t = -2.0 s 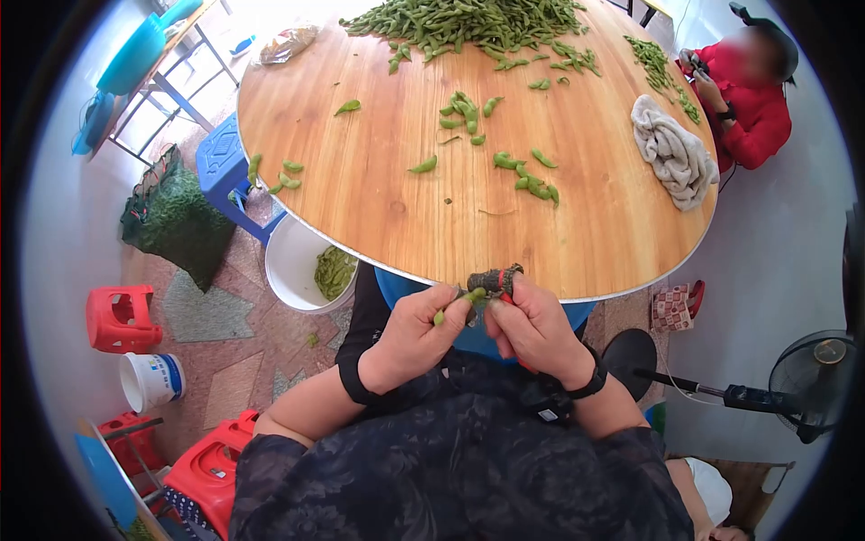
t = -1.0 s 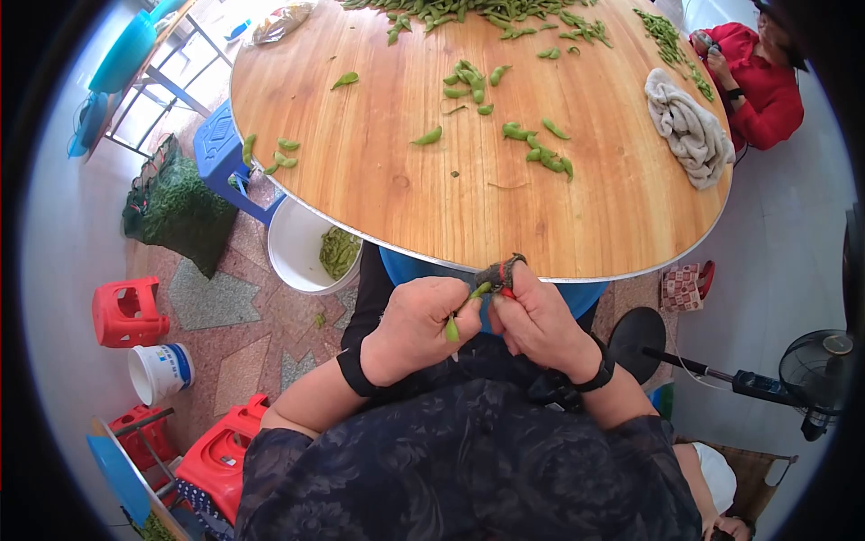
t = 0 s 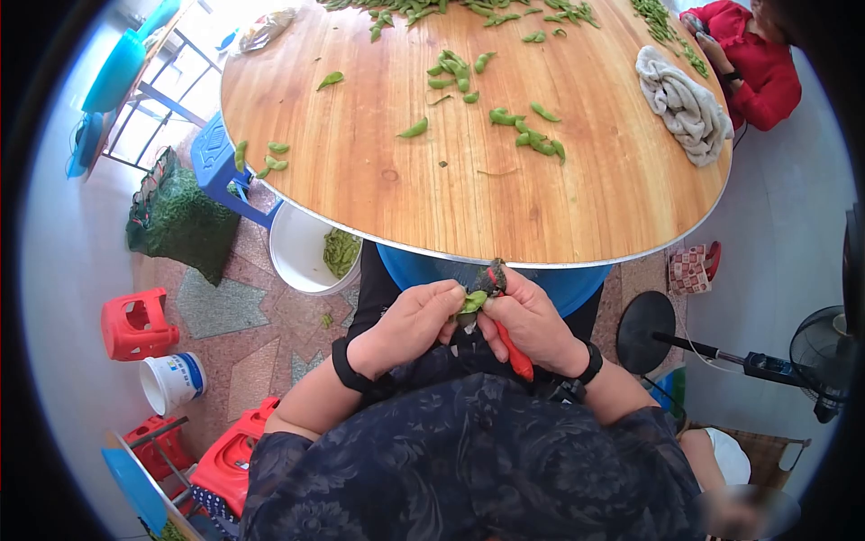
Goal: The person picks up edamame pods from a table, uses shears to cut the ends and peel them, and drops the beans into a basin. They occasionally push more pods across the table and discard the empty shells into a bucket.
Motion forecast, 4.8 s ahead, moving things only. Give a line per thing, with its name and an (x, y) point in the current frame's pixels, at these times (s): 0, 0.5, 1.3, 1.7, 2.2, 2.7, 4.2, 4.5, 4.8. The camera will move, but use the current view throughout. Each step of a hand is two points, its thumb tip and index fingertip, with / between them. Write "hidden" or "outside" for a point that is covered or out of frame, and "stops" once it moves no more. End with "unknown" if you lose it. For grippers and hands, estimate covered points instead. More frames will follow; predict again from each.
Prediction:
red-handled shears: (506, 338) (508, 312) (515, 299) (518, 293) (481, 287) hidden (508, 292) stops
long green edamame pod: (470, 303) (477, 313) (479, 324) (453, 276) (434, 272) (454, 286) (452, 275) (462, 285) (465, 288)
left hand: (464, 296)/(457, 318) (472, 324)/(453, 334) (473, 329)/(455, 331) (458, 302)/(491, 288) (442, 287)/(465, 250) (465, 303)/(461, 304) (467, 291)/(473, 299) (471, 295)/(473, 294) (474, 302)/(468, 298)
right hand: (487, 296)/(482, 303) (491, 317)/(508, 300) (495, 318)/(506, 308) (500, 300)/(510, 288) (479, 308)/(488, 293) (497, 301)/(497, 286) (508, 298)/(488, 286) stops

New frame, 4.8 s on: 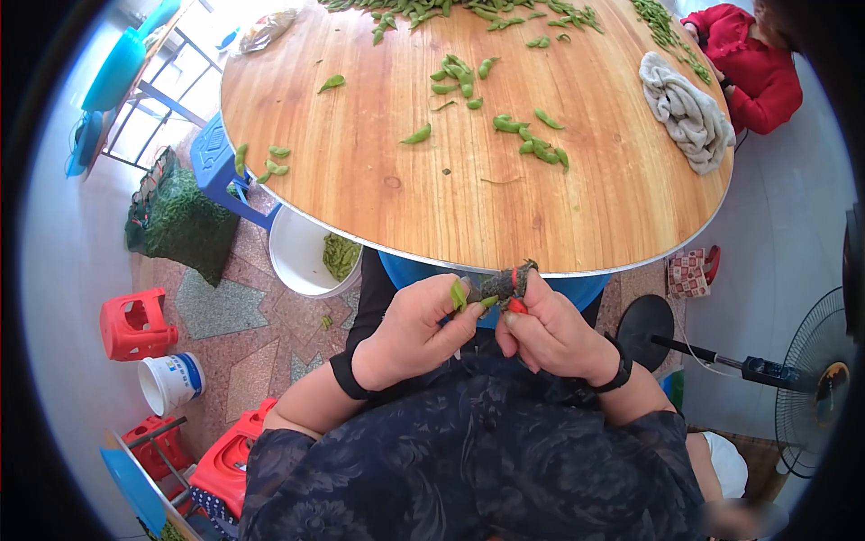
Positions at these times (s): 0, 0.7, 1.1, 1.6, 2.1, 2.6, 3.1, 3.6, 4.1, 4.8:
red-handled shears: (514, 307) (534, 307) (561, 269) (571, 165) (550, 234) (545, 266) (524, 293) hidden hidden (549, 158)
long green edamame pod: (468, 298) (487, 292) (314, 255) hidden hidden hidden hidden hidden hidden hidden
green edamame pod: (562, 157) (562, 157) (562, 157) (561, 160) (513, 260) (507, 284) (494, 288) (496, 304) (520, 312) hidden
left hand: (477, 312)/(471, 307) (500, 305)/(504, 308) (336, 270)/(328, 289) (374, 288)/(378, 277) (507, 259)/(518, 266) (502, 294)/(496, 284) (488, 303)/(475, 312) (489, 319)/(472, 330) (513, 315)/(502, 321) (306, 275)/(303, 254)
right hand: (515, 313)/(496, 297) (518, 319)/(510, 294) (547, 281)/(553, 252) (563, 172)/(571, 158) (512, 236)/(519, 198) (518, 277)/(516, 233) (519, 302)/(523, 289) (511, 314)/(515, 298) (533, 320)/(535, 304) (554, 166)/(554, 150)

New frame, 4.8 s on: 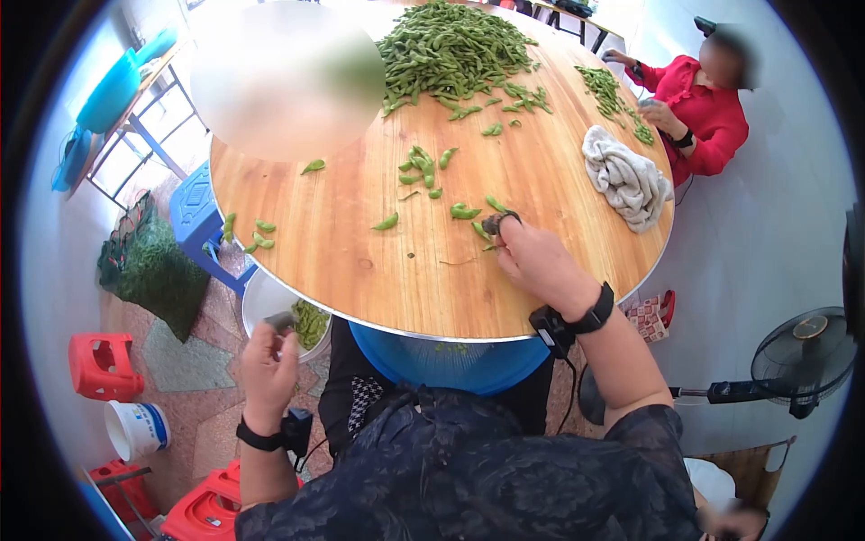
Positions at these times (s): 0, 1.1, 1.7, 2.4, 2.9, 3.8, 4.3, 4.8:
red-handled shears: (497, 241) (470, 339) (470, 345) (481, 388) (478, 397) (503, 385) (516, 379) (505, 350)
green edamame pod: (492, 241) (446, 334) (443, 342) (452, 369) (451, 350) (456, 361) (481, 343) hidden
left hand: (290, 340)/(287, 321) (436, 346)/(430, 359) (438, 352)/(422, 363) (432, 370)/(444, 378) (444, 361)/(436, 364) (450, 362)/(462, 358) (465, 361)/(475, 351) (262, 352)/(241, 322)
right hand: (501, 247)/(502, 233) (467, 341)/(454, 328) (462, 353)/(463, 351) (463, 366)/(451, 367) (459, 354)/(452, 358) (464, 367)/(471, 357) (491, 339)/(490, 340) (501, 224)/(506, 212)

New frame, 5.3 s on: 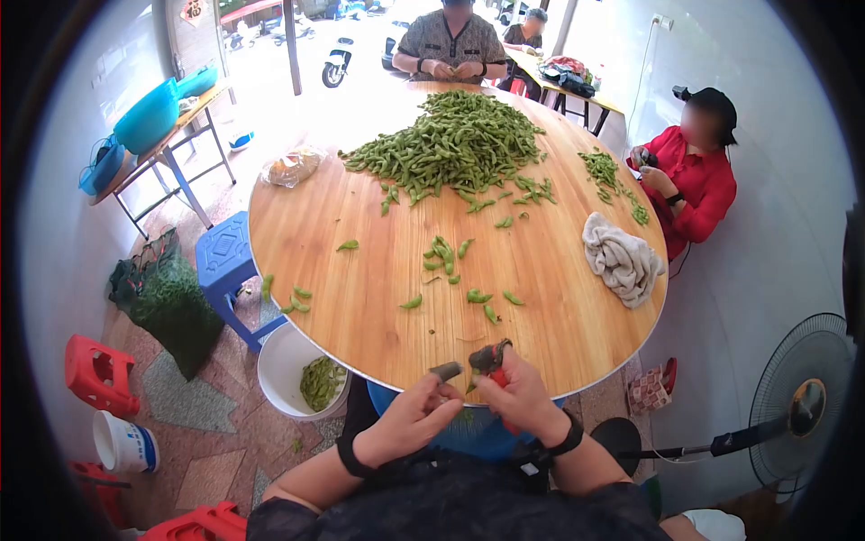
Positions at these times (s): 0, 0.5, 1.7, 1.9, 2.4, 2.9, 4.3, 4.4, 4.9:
red-handled shears: (500, 384) (491, 417) (490, 441) (487, 447) (479, 430) hidden (450, 241) (448, 240) (467, 154)
green edamame pod: (474, 381) (462, 401) (467, 413) (461, 409) (456, 419) (439, 431) hidden hidden hidden
left hand: (454, 400)/(461, 390) (457, 409)/(456, 417) (461, 424)/(454, 433) (457, 419)/(442, 418) (444, 423)/(433, 429) (426, 440)/(414, 444) (420, 359)/(391, 301) (422, 361)/(393, 305) (423, 364)/(398, 314)
right hand: (479, 379)/(480, 364) (483, 394)/(472, 386) (471, 413)/(468, 415) (468, 410)/(465, 414) (462, 429)/(474, 413) (474, 428)/(479, 420) (455, 238)/(457, 231) (450, 250)/(450, 247) (459, 155)/(464, 150)

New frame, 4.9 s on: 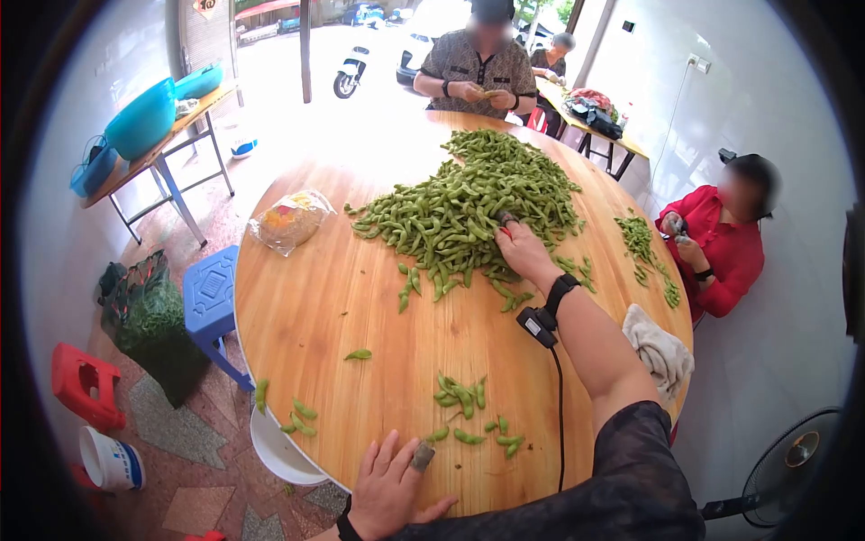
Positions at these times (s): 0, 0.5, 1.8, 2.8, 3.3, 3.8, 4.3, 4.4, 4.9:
red-handled shears: (506, 231) (491, 350) (548, 501) (593, 528) outside outside outside outside outside
large handful of edamame pods: (487, 237) (464, 355) (502, 467) (492, 459) stops
short green edamame pod: hidden hidden hidden (564, 528) outside outside outside stops
left hand: (449, 500)/(423, 453) (449, 500)/(422, 445) (474, 502)/(465, 468) outside outside outside outside outside outside
right hand: (498, 233)/(501, 223) (478, 364)/(484, 345) (543, 502)/(551, 493) (571, 529)/(565, 519) outside outside outside outside outside

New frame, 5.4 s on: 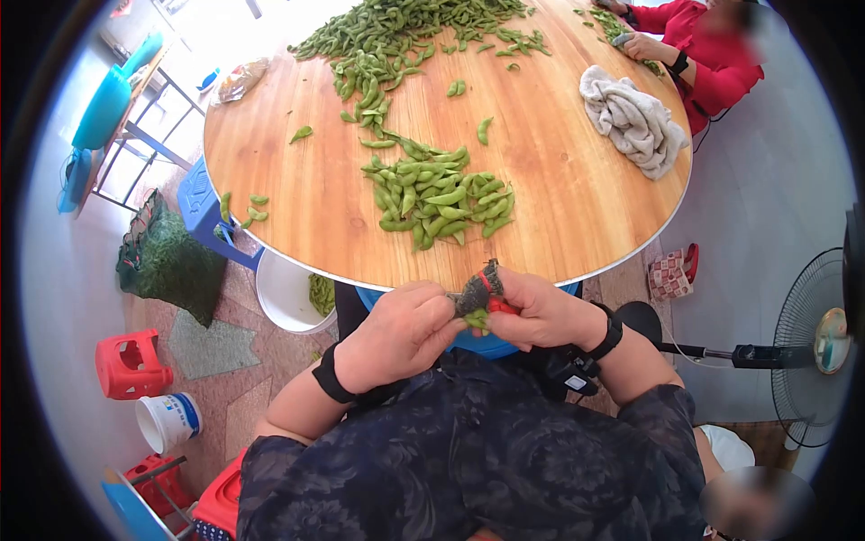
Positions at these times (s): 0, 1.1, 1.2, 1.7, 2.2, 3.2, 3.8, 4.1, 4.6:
red-handled shears: (499, 306) hidden hidden (503, 281) (490, 284) (497, 259) (494, 233) (517, 267) (505, 285)
short green edamame pod: (477, 321) (462, 305) (479, 279) (481, 282) (476, 280) (350, 295) hidden hidden hidden
green edamame pod: hidden hidden hidden hidden hidden hidden (461, 229) (483, 259) (465, 284)
left hand: (459, 328)/(451, 323) (458, 283)/(457, 290) (469, 285)/(466, 305) (469, 290)/(465, 294) (472, 290)/(450, 296) (340, 304)/(346, 295) (412, 283)/(430, 273) (442, 254)/(465, 252) (449, 290)/(450, 311)
right hand: (482, 323)/(474, 313) (496, 297)/(483, 281) (499, 291)/(487, 267) (495, 292)/(488, 272) (490, 293)/(486, 272) (487, 258)/(496, 246) (475, 235)/(473, 213) (489, 272)/(486, 243) (479, 286)/(472, 265)

